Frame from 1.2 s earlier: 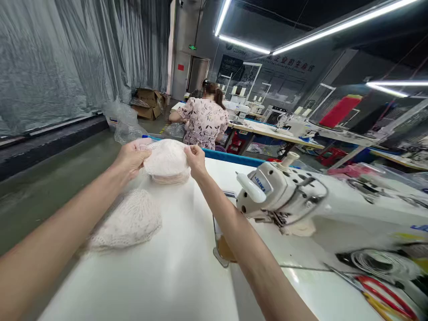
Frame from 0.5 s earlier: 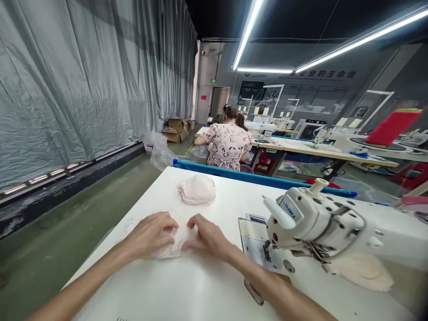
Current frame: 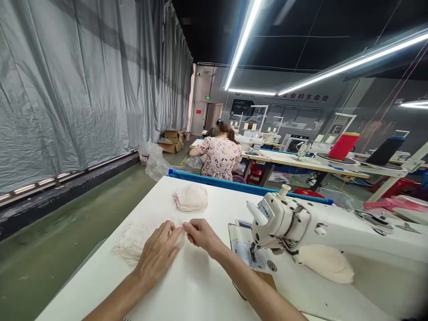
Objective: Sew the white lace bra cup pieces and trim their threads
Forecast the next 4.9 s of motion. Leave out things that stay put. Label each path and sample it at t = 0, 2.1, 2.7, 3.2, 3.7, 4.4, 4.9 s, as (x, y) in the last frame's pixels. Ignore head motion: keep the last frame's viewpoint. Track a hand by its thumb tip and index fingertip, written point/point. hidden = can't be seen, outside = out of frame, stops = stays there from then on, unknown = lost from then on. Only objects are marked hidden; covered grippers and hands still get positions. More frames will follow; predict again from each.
white lace cup piece: hidden hidden hidden outside (221, 315) (223, 310) (222, 291)
white lace cup piece: hidden hidden hidden outside outside (306, 320) outside

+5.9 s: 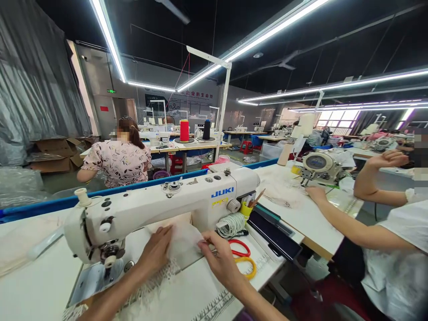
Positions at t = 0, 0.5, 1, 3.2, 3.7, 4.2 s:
sheer mesh lining piece: (183, 243) outside outside outside hidden hidden
left hand: (169, 240)/(178, 230) (225, 269)/(231, 273) outside outside unknown
right hand: (202, 241)/(200, 245) outside outside outside (167, 226)/(166, 222) (174, 219)/(172, 218)

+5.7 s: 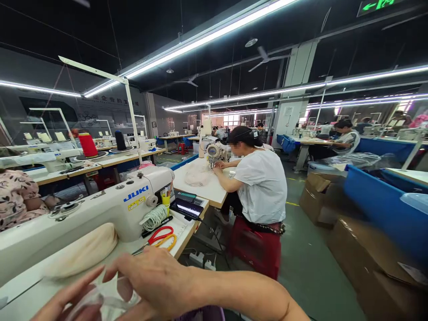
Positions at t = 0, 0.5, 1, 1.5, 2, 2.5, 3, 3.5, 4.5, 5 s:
white lace cup piece: (68, 319) (68, 319) (68, 319) (68, 319) (68, 319) (78, 291) (83, 281) stops
sheer mesh lining piece: (104, 299) outside outside outside outside (90, 277) (95, 273) stops

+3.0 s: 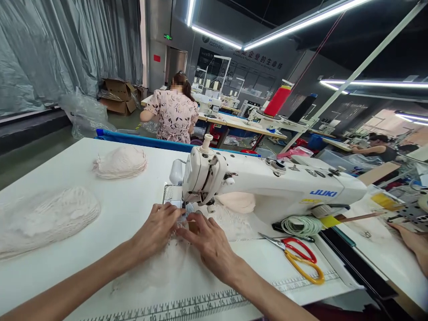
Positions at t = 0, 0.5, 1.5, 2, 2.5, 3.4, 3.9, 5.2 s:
white lace cup piece: (164, 254) (168, 257) (169, 260) (162, 239) (166, 239) (169, 234) (170, 220) (172, 216)
sheer mesh lining piece: (159, 266) (159, 269) (164, 269) (156, 247) (158, 240) (163, 235) (165, 222) (167, 216)
left hand: (172, 220)/(186, 216) (181, 219)/(176, 230) (185, 219)/(177, 223) (169, 200)/(165, 202) unknown
right hand: (192, 232)/(179, 232) (196, 255)/(191, 258) (201, 245)/(197, 253) (184, 245)/(186, 242) (196, 231)/(199, 236) (186, 249)/(189, 232) (180, 253)/(187, 224) (185, 246)/(188, 226)

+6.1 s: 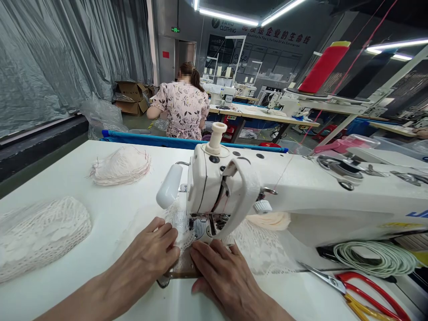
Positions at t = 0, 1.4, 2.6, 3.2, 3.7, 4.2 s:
white lace cup piece: (178, 230) (181, 220) (183, 234) (183, 234) (185, 233) (182, 224)
sheer mesh lining piece: (172, 228) (176, 217) (179, 230) (179, 230) (181, 229) (178, 221)
left hand: (170, 243)/(167, 263) (181, 237)/(190, 239) (191, 246)/(195, 243) (191, 259)/(186, 267) (193, 260)/(198, 256) (187, 243)/(197, 240)
right hand: (189, 288)/(192, 256) (188, 291)/(192, 250) (194, 263)/(196, 232) (194, 293)/(196, 263) (193, 288)/(198, 264) (195, 263)/(195, 238)

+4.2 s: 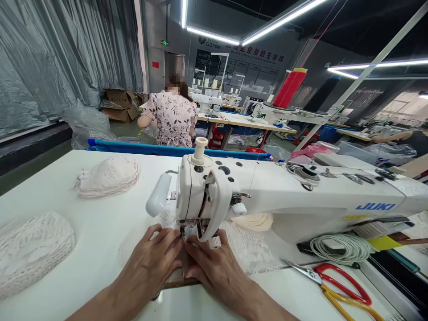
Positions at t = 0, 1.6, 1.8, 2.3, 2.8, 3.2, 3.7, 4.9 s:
white lace cup piece: (173, 232) (175, 291) (179, 288) (188, 288) (179, 285) (174, 275) (176, 262) (177, 247)
sheer mesh lining piece: (169, 229) (180, 305) (179, 314) (188, 312) (183, 309) (172, 295) (176, 274) (174, 249)
left hand: (178, 251)/(188, 246) outside (163, 265)/(175, 245) (182, 268)/(182, 258) (180, 248)/(174, 259) (171, 238)/(173, 238) (172, 239)/(177, 249) (177, 270)/(189, 274)
right hand: (186, 269)/(185, 245) (189, 274)/(188, 259) (198, 266)/(197, 268) (199, 257)/(201, 269) (202, 256)/(199, 253) (179, 310)/(187, 264) (184, 270)/(190, 247) (199, 272)/(198, 285)

